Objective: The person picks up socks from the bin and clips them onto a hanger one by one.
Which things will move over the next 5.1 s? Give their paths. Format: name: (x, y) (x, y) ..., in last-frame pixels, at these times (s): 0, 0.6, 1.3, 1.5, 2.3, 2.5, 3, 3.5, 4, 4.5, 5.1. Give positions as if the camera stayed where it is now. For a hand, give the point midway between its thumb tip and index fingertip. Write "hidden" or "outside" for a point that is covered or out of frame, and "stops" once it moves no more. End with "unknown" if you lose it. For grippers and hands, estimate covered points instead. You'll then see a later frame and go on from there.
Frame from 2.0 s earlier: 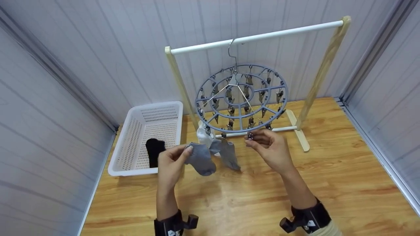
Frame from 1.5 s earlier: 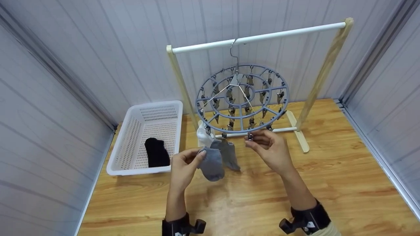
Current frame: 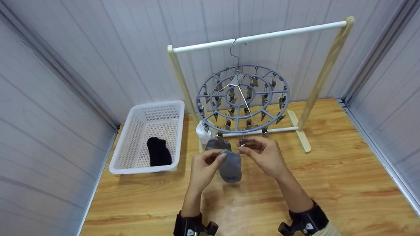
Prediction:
gray sock: (230, 167) (231, 168) (233, 166) (233, 166) (234, 168) (234, 167) (232, 166) (227, 164) (217, 163) (209, 162) (208, 162)
left hand: (224, 153) (226, 153) (227, 153) (227, 153) (228, 154) (227, 153) (226, 152) (222, 151) (210, 149) (202, 147) (200, 147)

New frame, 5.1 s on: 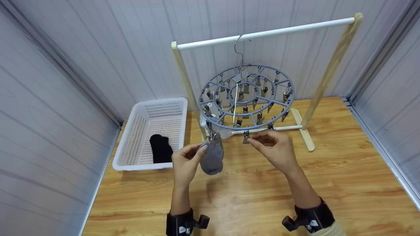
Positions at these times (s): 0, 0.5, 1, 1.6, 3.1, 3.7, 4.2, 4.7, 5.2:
gray sock: (211, 160) (209, 160) (216, 162) (218, 158) (239, 153) stops
left hand: (203, 145) (202, 145) (206, 147) (208, 147) (205, 145) (206, 144) (206, 144) (199, 143) (169, 134)

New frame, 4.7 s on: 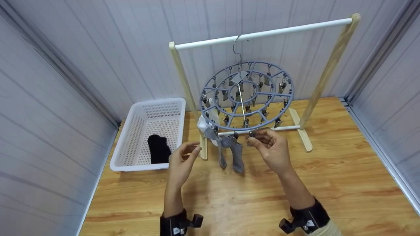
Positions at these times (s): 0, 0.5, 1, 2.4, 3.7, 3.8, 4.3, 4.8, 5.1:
left hand: (196, 144) (167, 135) (154, 128) (148, 134) (152, 139) (153, 140) (154, 140) (157, 137) (159, 135)

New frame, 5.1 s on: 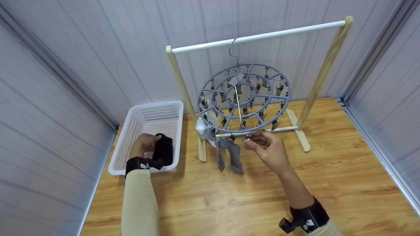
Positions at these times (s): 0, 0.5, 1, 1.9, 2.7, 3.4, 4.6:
black sock: (163, 147) (162, 143) (162, 135) (164, 131) (198, 153) (211, 159) (230, 163)
left hand: (158, 138) (157, 133) (154, 125) (154, 118) (189, 139) (204, 146) (224, 152)

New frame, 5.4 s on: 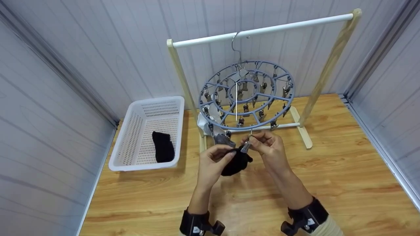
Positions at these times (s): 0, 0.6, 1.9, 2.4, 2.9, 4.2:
black sock: (236, 162) (235, 163) (231, 161) (223, 162) (222, 163) (237, 153)
left hand: (231, 150) (230, 149) (224, 148) (216, 147) (216, 149) (220, 150)
right hand: (248, 137) (244, 138) (255, 130) (273, 125) (262, 125) (256, 131)

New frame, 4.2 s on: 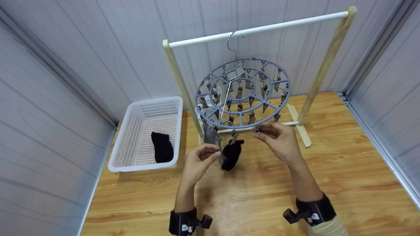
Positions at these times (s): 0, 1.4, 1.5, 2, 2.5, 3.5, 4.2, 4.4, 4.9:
left hand: (218, 150) (201, 143) (198, 142) (186, 136) (178, 130) (167, 124) (157, 134) (154, 136) (156, 138)

